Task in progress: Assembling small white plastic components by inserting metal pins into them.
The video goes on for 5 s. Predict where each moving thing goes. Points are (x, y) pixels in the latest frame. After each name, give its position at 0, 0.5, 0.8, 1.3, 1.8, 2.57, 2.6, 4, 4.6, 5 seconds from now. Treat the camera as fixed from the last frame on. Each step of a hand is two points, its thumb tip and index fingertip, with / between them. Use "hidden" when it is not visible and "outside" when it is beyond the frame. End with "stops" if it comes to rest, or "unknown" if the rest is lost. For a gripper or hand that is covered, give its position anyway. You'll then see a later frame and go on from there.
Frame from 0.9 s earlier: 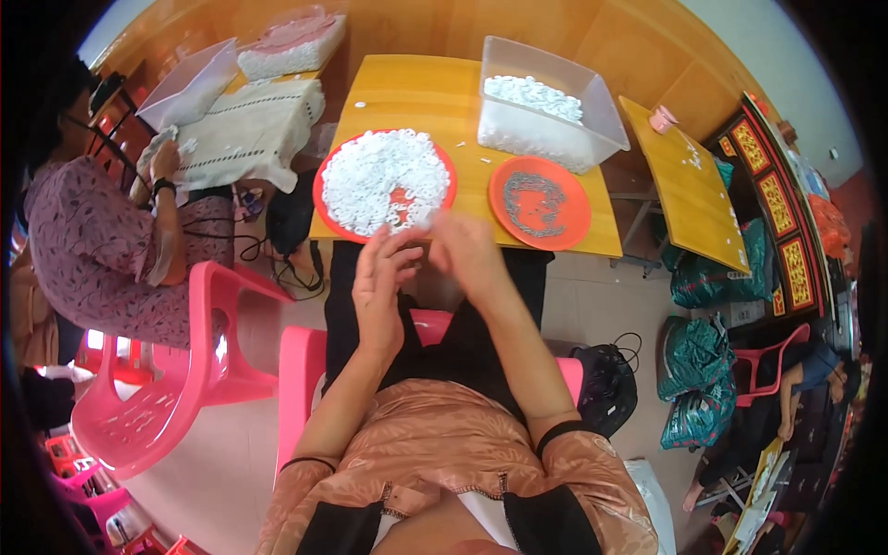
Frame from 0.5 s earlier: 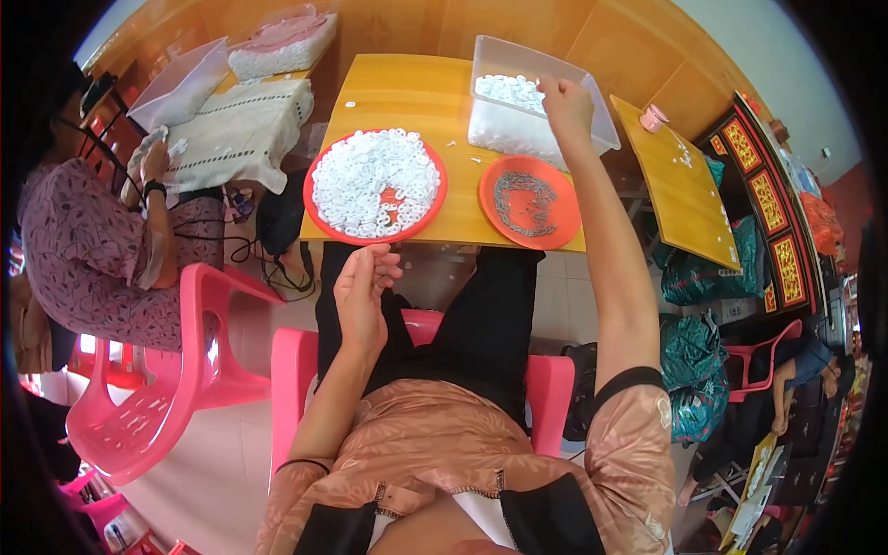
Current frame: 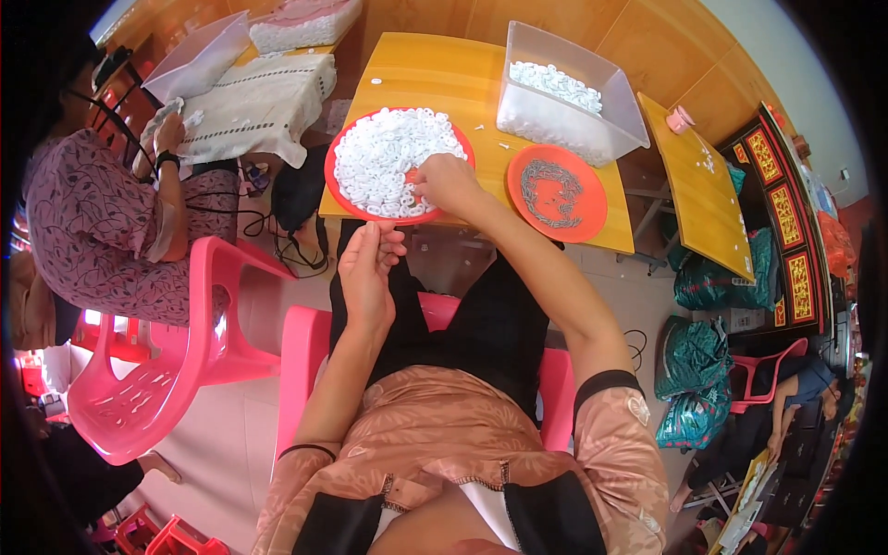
small white plastic component: hidden (405, 195) (427, 245) (434, 254) (434, 254) (447, 255) (447, 255) (447, 259) (445, 260) (440, 258)
left hand: (373, 225)/(393, 225) (387, 227)/(396, 216) (420, 242)/(429, 236) (431, 249)/(440, 248) (431, 248)/(439, 247) (445, 257)/(452, 250) (445, 257)/(452, 250) (442, 260)/(446, 254) stops
right hand: (422, 188)/(425, 186) (419, 203)/(427, 199) (441, 247)/(442, 248) (560, 194)/(562, 193) (557, 184)/(563, 186) (467, 262)/(466, 241) (466, 263)/(466, 241) (462, 264)/(475, 259) (460, 265)/(475, 262) (458, 263)/(454, 261)

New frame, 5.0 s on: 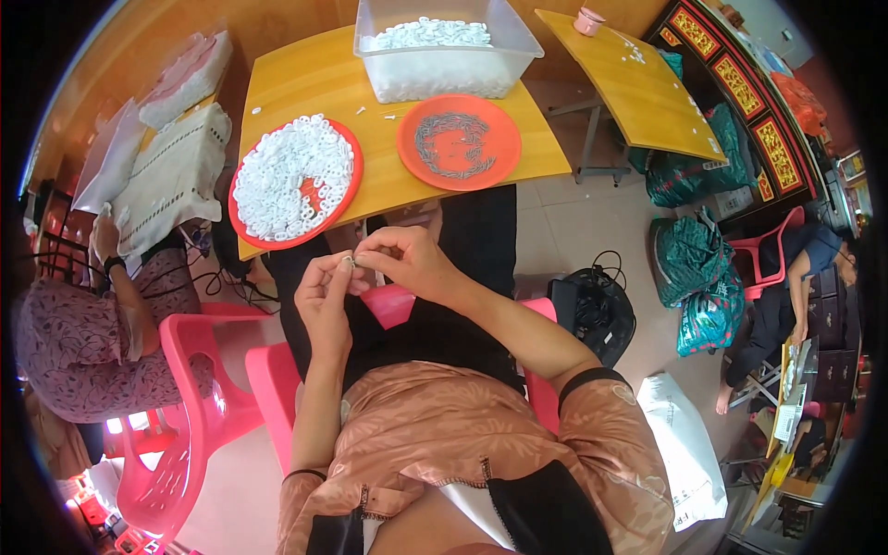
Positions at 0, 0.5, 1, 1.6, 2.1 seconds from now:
right hand: (368, 258)/(367, 256) (372, 262)/(369, 264) (376, 254)/(373, 252) (379, 254)/(379, 255) (386, 269)/(391, 269)

